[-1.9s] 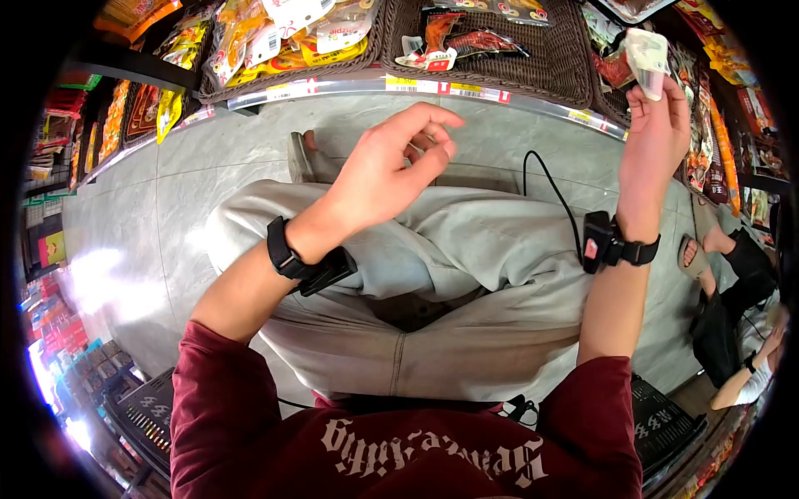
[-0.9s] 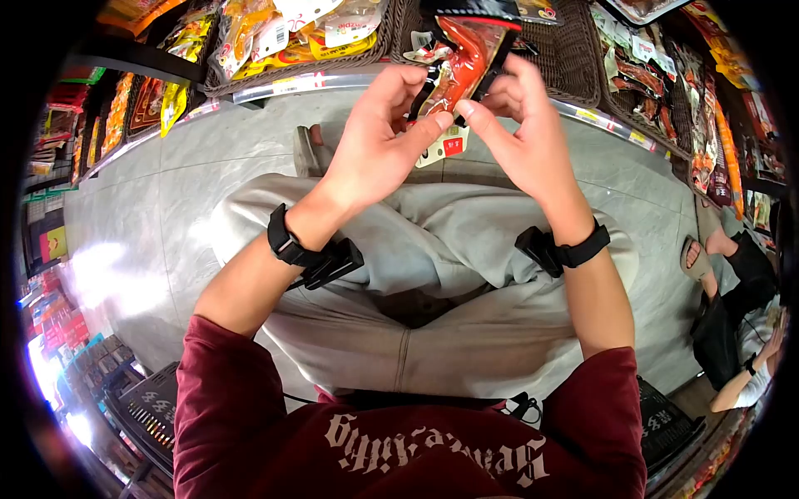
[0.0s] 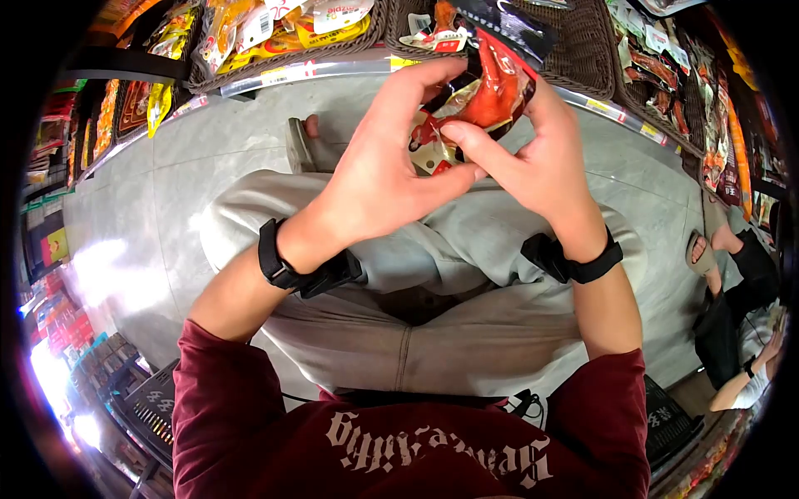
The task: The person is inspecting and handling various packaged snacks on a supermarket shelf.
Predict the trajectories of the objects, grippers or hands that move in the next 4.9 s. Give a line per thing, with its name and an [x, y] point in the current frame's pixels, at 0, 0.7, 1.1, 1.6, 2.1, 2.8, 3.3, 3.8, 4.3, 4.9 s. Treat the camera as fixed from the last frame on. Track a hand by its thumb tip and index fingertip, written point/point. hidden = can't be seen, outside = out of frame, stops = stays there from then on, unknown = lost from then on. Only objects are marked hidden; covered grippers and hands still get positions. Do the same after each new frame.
red meat snack in black-edged clear packet: [484, 95] [450, 82] [448, 93] [453, 93] [455, 105] [446, 99] [467, 86] [476, 95] [479, 85] [469, 89]
left hand: [467, 168]/[452, 64] [451, 136]/[448, 100] [454, 145]/[445, 90] [458, 147]/[450, 86] [458, 153]/[454, 119] [463, 166]/[453, 110] [457, 143]/[443, 87] [460, 140]/[448, 120] [455, 134]/[450, 126] [464, 128]/[439, 128]
right hand: [448, 136]/[490, 111] [446, 132]/[465, 118] [460, 118]/[475, 98] [454, 124]/[481, 111] [446, 148]/[463, 121] [439, 149]/[460, 105] [463, 111]/[465, 79] [464, 129]/[463, 90] [488, 97]/[472, 82] [475, 109]/[461, 89]

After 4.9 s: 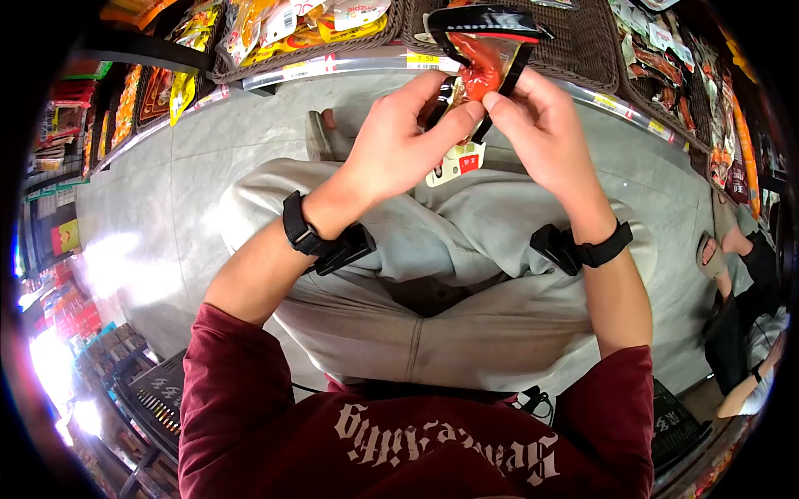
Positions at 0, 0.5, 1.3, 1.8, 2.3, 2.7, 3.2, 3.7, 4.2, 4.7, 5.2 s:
red meat snack in black-edged clear packet: [476, 80] [466, 81] [465, 85] [464, 85] [468, 84] [462, 80] [456, 73] [460, 76] [469, 76] stops
left hand: [472, 116]/[449, 118] [460, 94]/[464, 105] [465, 108]/[473, 105] [455, 105]/[469, 107] [459, 100]/[473, 106] [454, 100]/[465, 95] [460, 99]/[462, 96] [465, 104]/[454, 79] [461, 113]/[456, 81] [466, 112]/[457, 80] [459, 109]/[456, 80]
right hand: [481, 98]/[468, 79] [480, 99]/[468, 82] [478, 103]/[470, 87] [475, 106]/[467, 85] [473, 106]/[466, 83] [473, 101]/[468, 88] [472, 94]/[481, 76] [474, 99]/[475, 90] [483, 94]/[483, 90] stops

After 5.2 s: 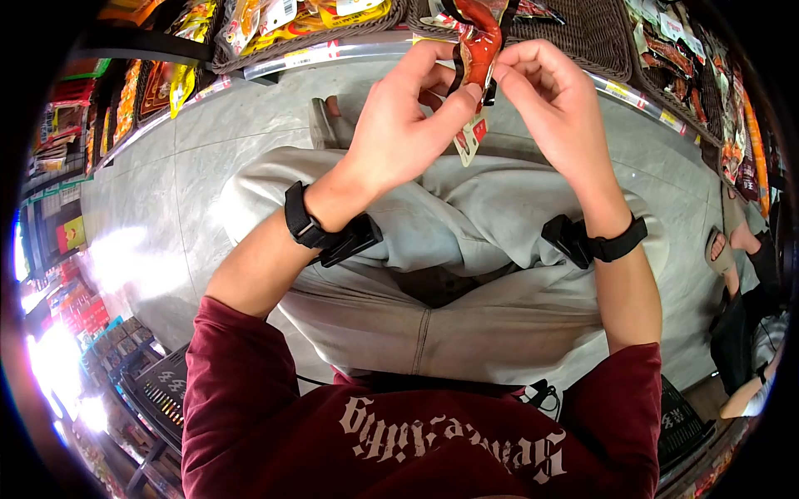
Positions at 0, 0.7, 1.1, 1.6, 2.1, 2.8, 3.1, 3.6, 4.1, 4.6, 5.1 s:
red meat snack in black-edged clear packet: [478, 60] [474, 57] [475, 59] [470, 61] [472, 60] [474, 64] [476, 64] [471, 58] [465, 49] [480, 52] [482, 48]
left hand: [469, 95]/[465, 65] [460, 79]/[455, 78] [457, 73]/[449, 87] [454, 73]/[449, 82] [454, 74]/[451, 83] [456, 78]/[455, 84] [470, 90]/[468, 82] [461, 85]/[467, 64] [459, 91]/[458, 57] [470, 99]/[462, 57] [467, 85]/[464, 52]
right hand: [495, 75]/[493, 72] [493, 76]/[494, 69] [493, 78]/[498, 73] [490, 79]/[496, 76] [488, 83]/[490, 76] [493, 79]/[490, 77] [493, 73]/[490, 73] [503, 65]/[499, 58] [490, 79]/[484, 67] [481, 83]/[487, 73] [490, 75]/[486, 66]

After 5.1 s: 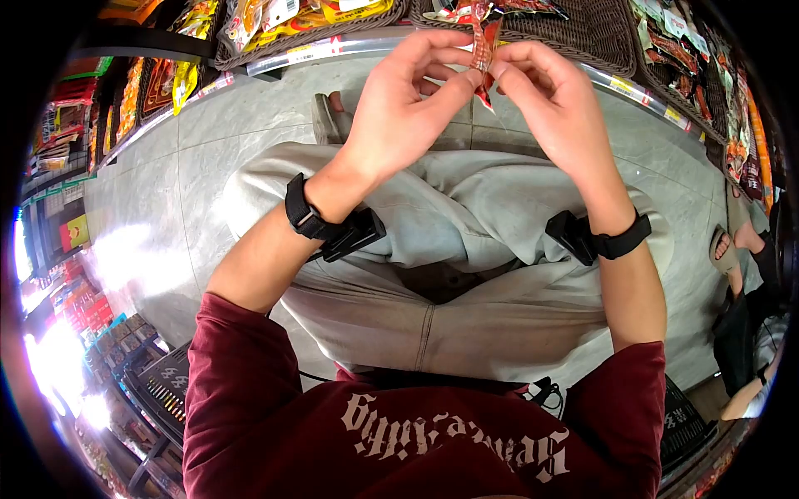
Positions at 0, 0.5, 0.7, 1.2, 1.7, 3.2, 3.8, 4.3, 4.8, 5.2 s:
left hand: [469, 80]/[466, 46] [471, 82]/[461, 44] [470, 82]/[457, 41] [479, 84]/[467, 53] [472, 86]/[479, 68] [476, 85]/[458, 90] [480, 93]/[474, 83] [481, 96]/[476, 83] [479, 94]/[479, 76] [476, 92]/[474, 71]
right hand: [493, 69]/[488, 61] [495, 67]/[480, 59] [498, 65]/[485, 58] [498, 67]/[490, 63] [491, 79]/[482, 63] [482, 87]/[475, 66] [494, 80]/[483, 68] [493, 75]/[483, 67] [493, 74]/[482, 64] [499, 71]/[486, 56]

